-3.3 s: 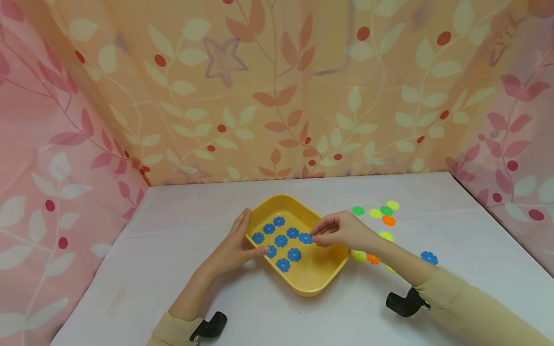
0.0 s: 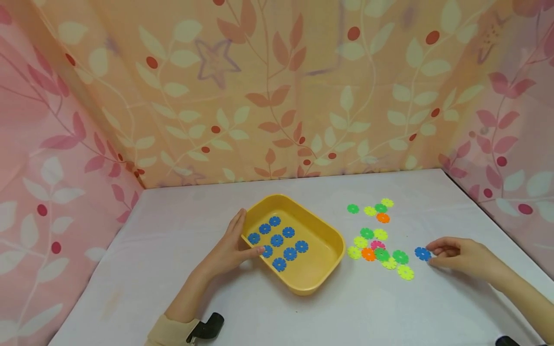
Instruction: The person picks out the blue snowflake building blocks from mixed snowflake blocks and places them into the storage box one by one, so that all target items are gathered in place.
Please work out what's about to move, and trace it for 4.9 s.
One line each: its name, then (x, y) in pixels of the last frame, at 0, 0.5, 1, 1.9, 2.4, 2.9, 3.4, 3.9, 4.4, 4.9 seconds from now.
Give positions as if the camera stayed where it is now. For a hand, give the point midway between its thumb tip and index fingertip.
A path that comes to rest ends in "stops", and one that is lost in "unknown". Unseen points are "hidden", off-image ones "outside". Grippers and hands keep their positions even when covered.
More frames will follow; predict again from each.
blue snowflake block: (422, 254) (420, 253) (419, 252) (416, 252) (411, 250) (372, 233) (306, 247) (295, 278) (300, 281) hidden
right hand: (431, 256) (429, 256) (426, 255) (424, 256) (419, 253) (380, 236) (312, 247) (299, 275) (300, 280) unknown

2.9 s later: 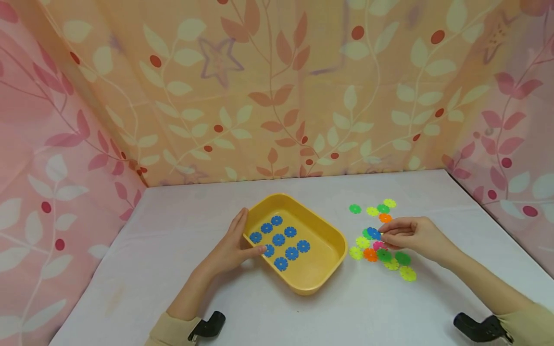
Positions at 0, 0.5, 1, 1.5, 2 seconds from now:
blue snowflake block: (374, 234) (308, 247) (297, 278) (302, 281) hidden
right hand: (382, 236) (314, 247) (301, 275) (301, 280) unknown

